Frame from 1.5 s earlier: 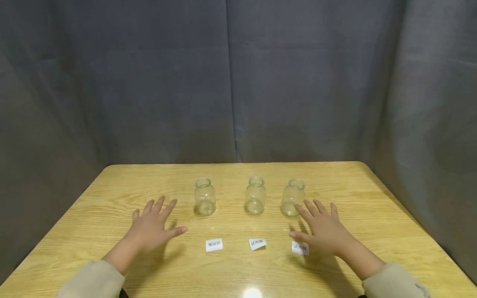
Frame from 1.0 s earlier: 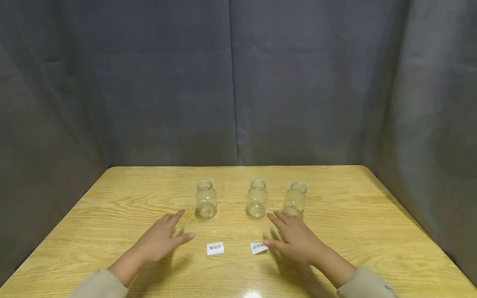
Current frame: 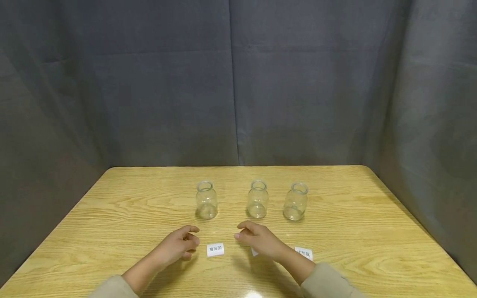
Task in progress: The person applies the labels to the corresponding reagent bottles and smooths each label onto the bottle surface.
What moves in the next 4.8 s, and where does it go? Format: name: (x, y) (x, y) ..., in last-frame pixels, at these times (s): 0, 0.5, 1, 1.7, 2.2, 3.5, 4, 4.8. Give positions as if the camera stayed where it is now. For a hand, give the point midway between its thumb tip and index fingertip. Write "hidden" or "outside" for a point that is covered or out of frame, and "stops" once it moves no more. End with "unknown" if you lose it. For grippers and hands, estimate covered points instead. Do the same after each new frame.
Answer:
white printed label: (215, 249) (215, 249) (215, 249) (216, 249) (219, 239) (227, 234) (232, 231) (233, 236)
left hand: (203, 230) (207, 238) (208, 239) (213, 237) (219, 230) (225, 226) (226, 228) (227, 230)
right hand: (238, 227) (228, 235) (225, 237) (224, 239) (227, 228) (230, 227) (233, 226) (236, 228)

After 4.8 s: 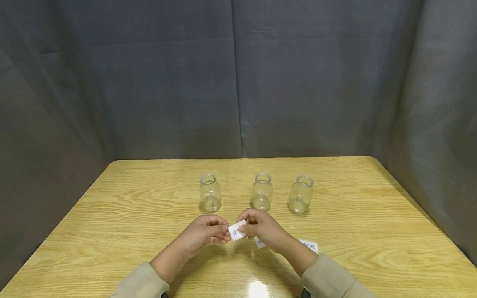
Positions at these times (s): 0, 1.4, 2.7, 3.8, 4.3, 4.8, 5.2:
glossy white label backing paper: hidden hidden hidden (227, 234) (224, 237) (222, 238) (221, 245)
left hand: (231, 224) (231, 226) (233, 226) (226, 227) (224, 227) (221, 230) (219, 235)
right hand: (240, 222) (239, 223) (231, 228) (237, 226) (237, 228) (238, 226) (240, 225)

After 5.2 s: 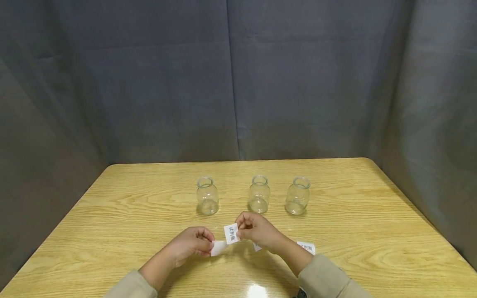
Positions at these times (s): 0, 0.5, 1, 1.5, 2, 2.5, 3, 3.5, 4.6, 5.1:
white printed label: (232, 233) (229, 236) (227, 235) (220, 232) (214, 218) (210, 214) (208, 210) stops
glossy white label backing paper: (218, 248) (213, 253) stops
left hand: (217, 238) (213, 239) (215, 230) (218, 226) (212, 216) (207, 211) (205, 207) (206, 204) (205, 203) (206, 197)
right hand: (237, 227) (233, 227) (230, 225) (223, 220) (223, 212) (219, 208) (217, 204) (217, 201) (217, 194) (215, 194)

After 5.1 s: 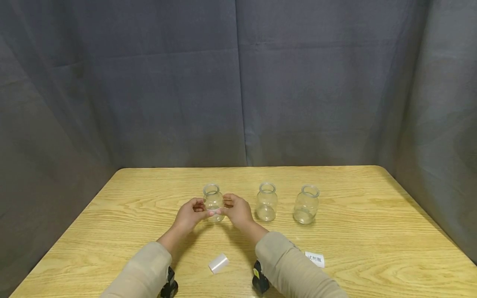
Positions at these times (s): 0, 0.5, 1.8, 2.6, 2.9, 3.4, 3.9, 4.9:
left hand: (212, 203) (212, 205) (207, 206) (213, 214) (225, 219) (241, 230) (254, 240) (261, 242)
right hand: (222, 200) (223, 201) (226, 202) (239, 208) (246, 213) (257, 222) (268, 232) (274, 242)

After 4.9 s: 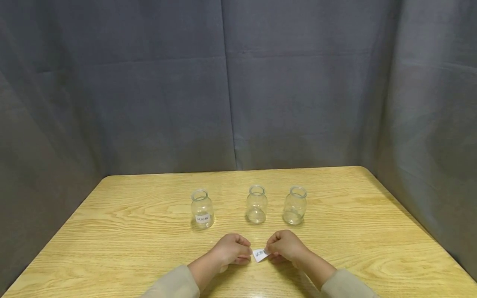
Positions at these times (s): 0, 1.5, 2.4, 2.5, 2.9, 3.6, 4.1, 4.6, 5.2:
white printed label: (260, 254) (263, 245) (263, 248) (263, 248) (262, 248) (255, 241) (253, 244) stops
right hand: (265, 243) (264, 236) (263, 239) (263, 239) (262, 239) (264, 233) (255, 237) (253, 238) (257, 237)

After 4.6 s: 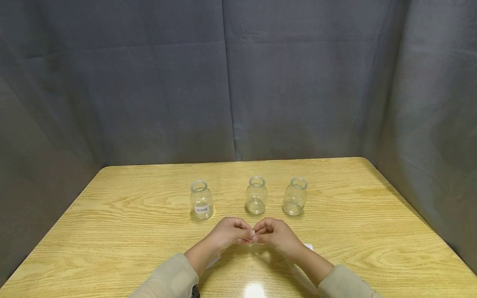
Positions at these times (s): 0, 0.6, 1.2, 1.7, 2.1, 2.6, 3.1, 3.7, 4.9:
white printed label: (253, 235) (255, 238) (259, 240) (263, 237) (265, 235) (266, 235) (264, 237) (261, 228) (258, 211)
glossy white label backing paper: hidden (250, 234) (250, 236) (252, 238) (253, 240) (259, 256) (262, 259) stops
left hand: (254, 229) (250, 230) (247, 228) (247, 229) (248, 231) (254, 238) (258, 228) (256, 222) (253, 208)
right hand: (253, 230) (257, 228) (260, 233) (262, 229) (265, 224) (266, 225) (263, 225) (264, 222) (264, 206)

